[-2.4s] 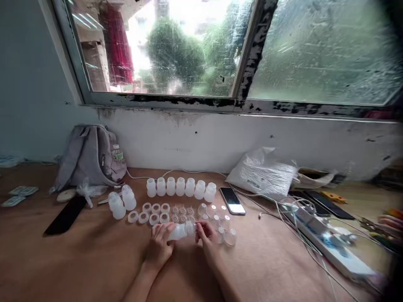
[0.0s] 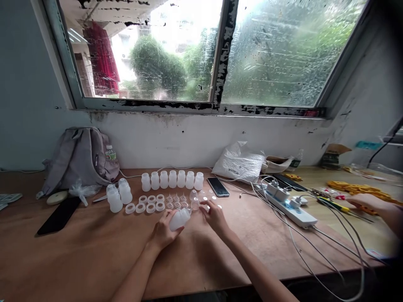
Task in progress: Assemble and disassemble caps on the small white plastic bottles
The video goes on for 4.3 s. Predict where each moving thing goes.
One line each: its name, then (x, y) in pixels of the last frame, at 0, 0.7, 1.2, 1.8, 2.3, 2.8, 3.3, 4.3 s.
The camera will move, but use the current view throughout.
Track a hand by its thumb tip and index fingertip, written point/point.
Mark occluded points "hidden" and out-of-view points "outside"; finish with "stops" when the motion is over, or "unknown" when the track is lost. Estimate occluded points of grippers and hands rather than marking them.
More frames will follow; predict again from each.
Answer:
white plastic bottle: (179, 220) (177, 224) (179, 223) (177, 221) (167, 221) (164, 227) (147, 186) (127, 194)
clear plastic dome cap: (205, 206) (197, 214) (194, 217) (188, 214) (171, 205) (162, 211) (144, 174) hidden
left hand: (181, 227)/(179, 211) (182, 232)/(181, 215) (183, 233)/(182, 215) (181, 228)/(177, 215) (168, 229)/(165, 218) (166, 210)/(162, 196) (148, 169)/(146, 169) (136, 174)/(134, 171)
right hand: (200, 207)/(199, 205) (201, 212)/(198, 208) (197, 215)/(195, 212) (190, 209)/(189, 208) (178, 206)/(174, 198) (190, 215)/(188, 211) (190, 217)/(187, 215) (186, 219)/(184, 219)

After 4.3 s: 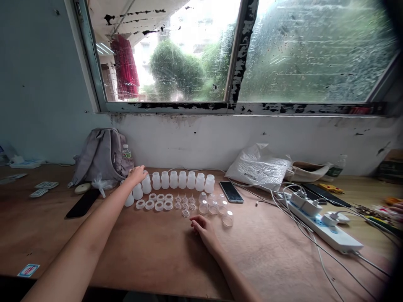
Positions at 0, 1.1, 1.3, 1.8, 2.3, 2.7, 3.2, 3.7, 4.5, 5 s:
white plastic bottle: (137, 190) (148, 182) stops
white screw ring: (168, 205) (169, 205) (169, 204) (180, 220) (180, 216) (181, 216) (186, 213) (187, 216) (181, 212) (179, 212)
clear silicone nipple: (186, 213) (183, 214) (180, 222) (180, 219) (181, 213) (181, 216) hidden hidden (182, 211) (182, 213)
left hand: (147, 172)/(146, 169) (172, 209)/(171, 208) (171, 206)/(171, 205) (182, 225)/(181, 216) (178, 210)/(178, 212) (180, 210)/(179, 212) (183, 215)/(186, 212) (184, 220)/(186, 217) (179, 213)/(181, 210) (177, 207)/(181, 209)
right hand: (192, 220)/(190, 221) (185, 217)/(184, 213) (181, 224)/(181, 219) (192, 213)/(189, 211) (189, 215)/(185, 212) (184, 217)/(183, 213) (189, 215)/(188, 213) (190, 218)/(191, 216) (186, 212)/(185, 213) (187, 212)/(185, 215)

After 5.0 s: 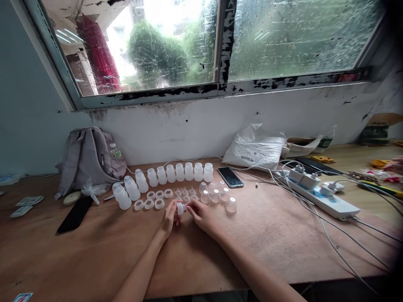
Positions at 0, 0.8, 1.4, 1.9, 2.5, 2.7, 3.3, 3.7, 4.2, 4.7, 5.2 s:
white plastic bottle: (152, 178) (152, 178) (158, 175) (189, 210) (186, 201) (186, 202) (185, 201) (186, 203) (189, 208) stops
white screw ring: (180, 208) (185, 202) (185, 201) (196, 193) (193, 197) (193, 199) (193, 200) (193, 200) stops
clear silicone nipple: (184, 208) (189, 202) (190, 200) (193, 199) (197, 197) (197, 198) (197, 199) (197, 199) hidden hidden hidden
left hand: (177, 203)/(182, 204) (168, 186)/(163, 180) (161, 175)/(159, 174) (188, 205)/(187, 199) (186, 207)/(186, 195) (182, 206)/(186, 196) (180, 206)/(186, 195) (185, 207)/(187, 196) (194, 215)/(192, 199) stops
right hand: (188, 207)/(187, 210) (193, 203)/(192, 207) (194, 203)/(192, 204) (204, 196)/(203, 194) (202, 198)/(199, 197) (201, 198)/(199, 199) (200, 198)/(202, 207) (199, 197)/(204, 207) (198, 199)/(194, 195) stops

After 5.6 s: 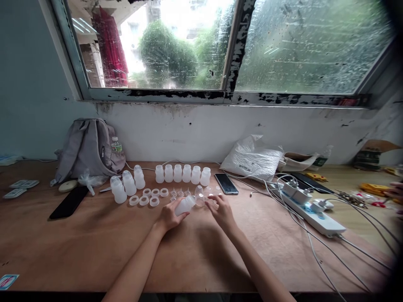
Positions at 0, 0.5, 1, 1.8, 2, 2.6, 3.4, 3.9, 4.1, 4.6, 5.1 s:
white plastic bottle: (183, 206) (182, 209) (180, 205) (183, 199) (185, 198) (178, 207) (154, 172) stops
clear plastic dome cap: (217, 201) (207, 198) (194, 199) (189, 194) (190, 192) (175, 195) (151, 163) stops
white screw ring: (190, 201) (190, 205) (190, 202) (187, 198) (187, 195) (175, 200) hidden hidden hidden hidden (149, 168)
left hand: (188, 213)/(185, 198) (187, 215)/(187, 200) (186, 213)/(187, 200) (184, 209)/(184, 195) (181, 210)/(181, 195) (178, 217)/(171, 198) (155, 164)/(152, 160) (151, 167)/(148, 163) (151, 166)/(148, 162) (161, 178)/(161, 173) (160, 200)/(160, 193)
right hand: (207, 201)/(207, 198) (213, 194)/(211, 189) (197, 195)/(194, 192) (193, 194)/(191, 186) (191, 200)/(192, 185) (192, 202)/(189, 195) (190, 204)/(184, 203) (191, 203)/(185, 201) (191, 202)/(186, 201) (193, 202)/(189, 197) (191, 201)/(189, 197)

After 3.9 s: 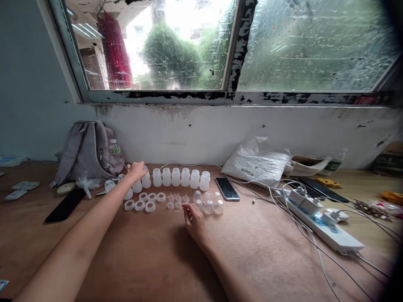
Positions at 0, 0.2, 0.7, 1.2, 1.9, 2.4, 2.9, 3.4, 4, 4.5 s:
white screw ring: (150, 206) (150, 206) (150, 206) (151, 206) (155, 207) (155, 207) (173, 218) (173, 220) (171, 220) (177, 212)
clear silicone nipple: (171, 206) (171, 206) (171, 206) (171, 206) (172, 221) (171, 222) (173, 219) (173, 219) (173, 220) (180, 210)
left hand: (147, 170)/(145, 167) (147, 169)/(145, 165) (156, 183)/(157, 177) (156, 206)/(156, 198) (159, 204)/(161, 200) (159, 206)/(155, 202) (175, 225)/(176, 213) (175, 226)/(175, 216) (174, 226)/(175, 217) (174, 219)/(177, 208)
right hand: (186, 210)/(181, 207) (186, 210)/(181, 207) (189, 209)/(186, 203) (187, 207)/(186, 203) (175, 220)/(173, 217) (176, 219)/(173, 217) (185, 209)/(180, 208) (180, 211)/(178, 213) (175, 217)/(174, 218) (181, 206)/(180, 209)

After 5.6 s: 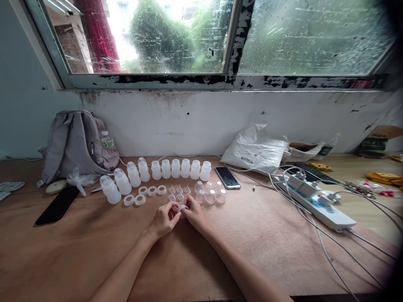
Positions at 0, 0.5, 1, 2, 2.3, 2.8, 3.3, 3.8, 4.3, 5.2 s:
white plastic bottle: (156, 170) (156, 170) (156, 170) (156, 170) (157, 170) (162, 178) (179, 199) (182, 199) (181, 198) (176, 204)
white screw ring: (183, 207) (176, 204) (172, 207) (178, 198) (181, 196) (188, 192) (190, 194) (189, 197) stops
clear silicone nipple: hidden (177, 204) (176, 205) (183, 200) (186, 196) (192, 194) (194, 194) (194, 196) stops
left hand: (180, 213)/(180, 209) (173, 207)/(174, 203) unknown
right hand: (183, 208)/(186, 206) (179, 206)/(180, 204) (179, 206)/(178, 209) (185, 204)/(183, 208) (190, 198)/(187, 202) (195, 196)/(192, 194) (199, 195)/(197, 194) (198, 197)/(196, 196) (196, 195)/(195, 199) (196, 192)/(199, 203)

